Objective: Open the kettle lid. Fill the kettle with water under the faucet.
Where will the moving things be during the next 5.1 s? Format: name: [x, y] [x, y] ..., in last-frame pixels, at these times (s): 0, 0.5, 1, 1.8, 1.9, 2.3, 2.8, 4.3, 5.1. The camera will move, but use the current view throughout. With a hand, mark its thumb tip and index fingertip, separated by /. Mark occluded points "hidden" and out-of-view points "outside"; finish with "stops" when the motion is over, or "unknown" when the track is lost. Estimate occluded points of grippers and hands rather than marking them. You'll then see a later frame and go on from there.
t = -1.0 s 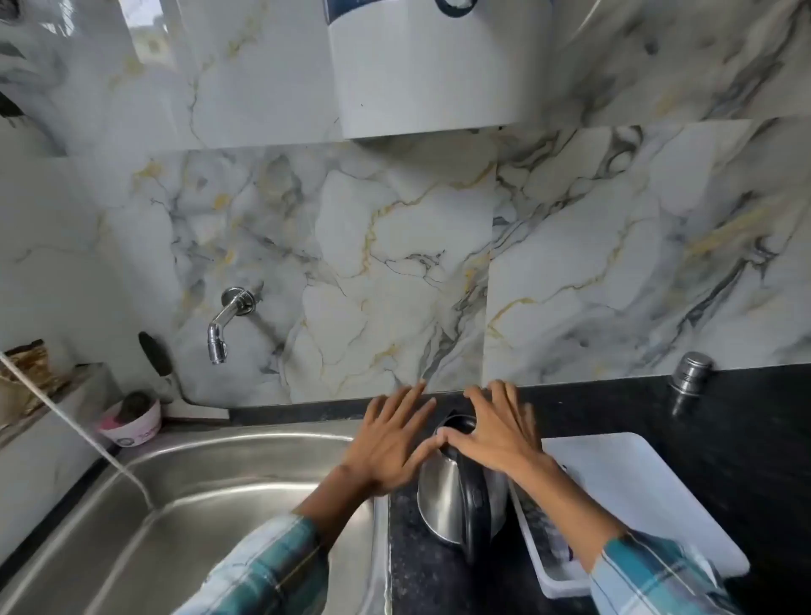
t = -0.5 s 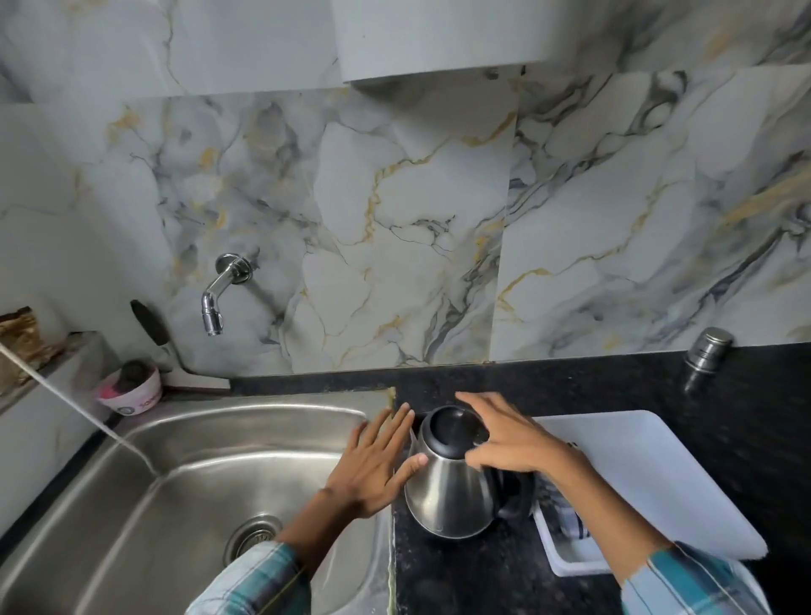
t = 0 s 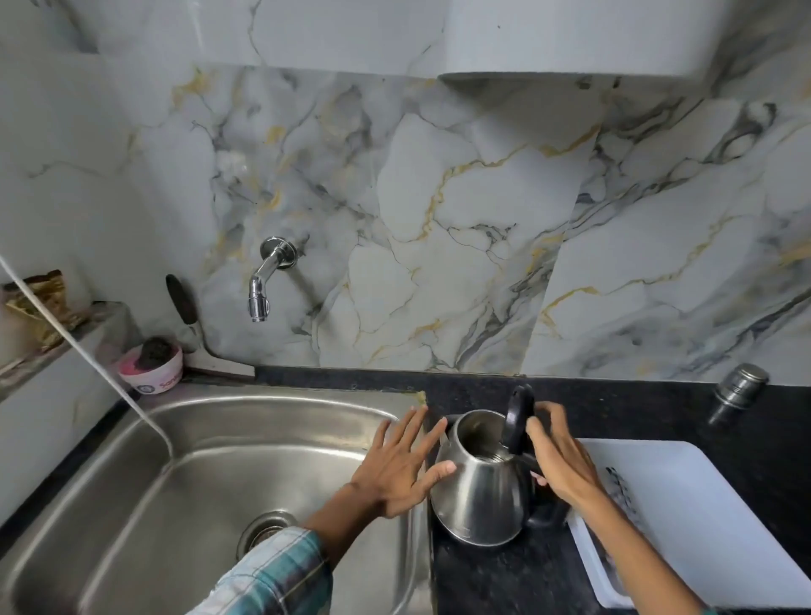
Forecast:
stainless steel kettle with black lid and handle: [484, 484] [325, 420] [241, 378] [253, 393] [254, 395] [256, 381] [266, 385] [259, 398] [262, 394]
left hand: [450, 465]/[444, 416] [268, 315]/[234, 311] [266, 311]/[263, 317] [266, 284]/[261, 255] [266, 283]/[261, 254] [267, 283]/[260, 257] [267, 284]/[259, 258] [266, 284]/[258, 259] [260, 301]/[274, 304]
right hand: [523, 414]/[530, 411] [365, 357]/[385, 353] [292, 312]/[311, 321] [300, 314]/[311, 325] [301, 315]/[313, 325] [303, 314]/[320, 325] [310, 323]/[325, 332] [304, 338]/[317, 347] [309, 340]/[321, 352]

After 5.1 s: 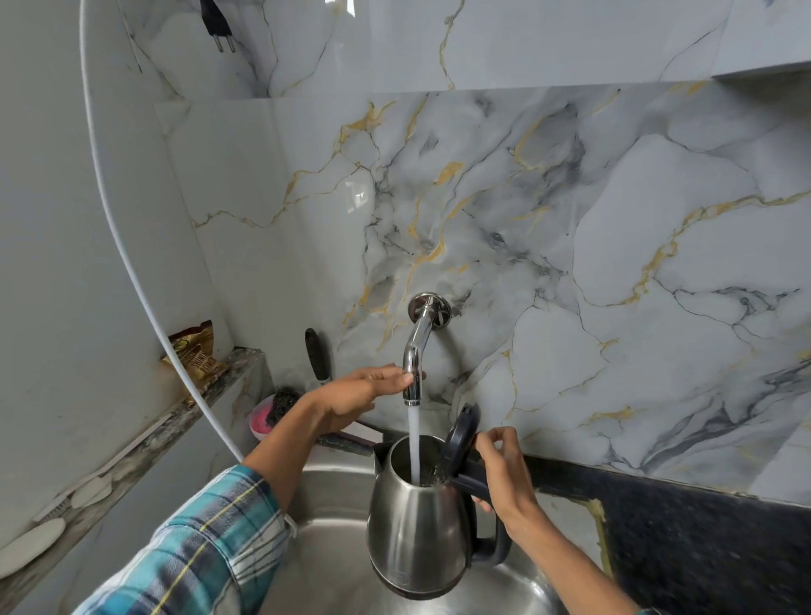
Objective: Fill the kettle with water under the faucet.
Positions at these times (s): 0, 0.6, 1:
stainless steel kettle with black lid and handle: [419, 520] [415, 514] [460, 544]
left hand: [415, 381]/[424, 379] [435, 388]/[412, 395] [425, 417]/[414, 406]
right hand: [472, 438]/[480, 448] [464, 433]/[475, 443] [525, 461]/[549, 499]

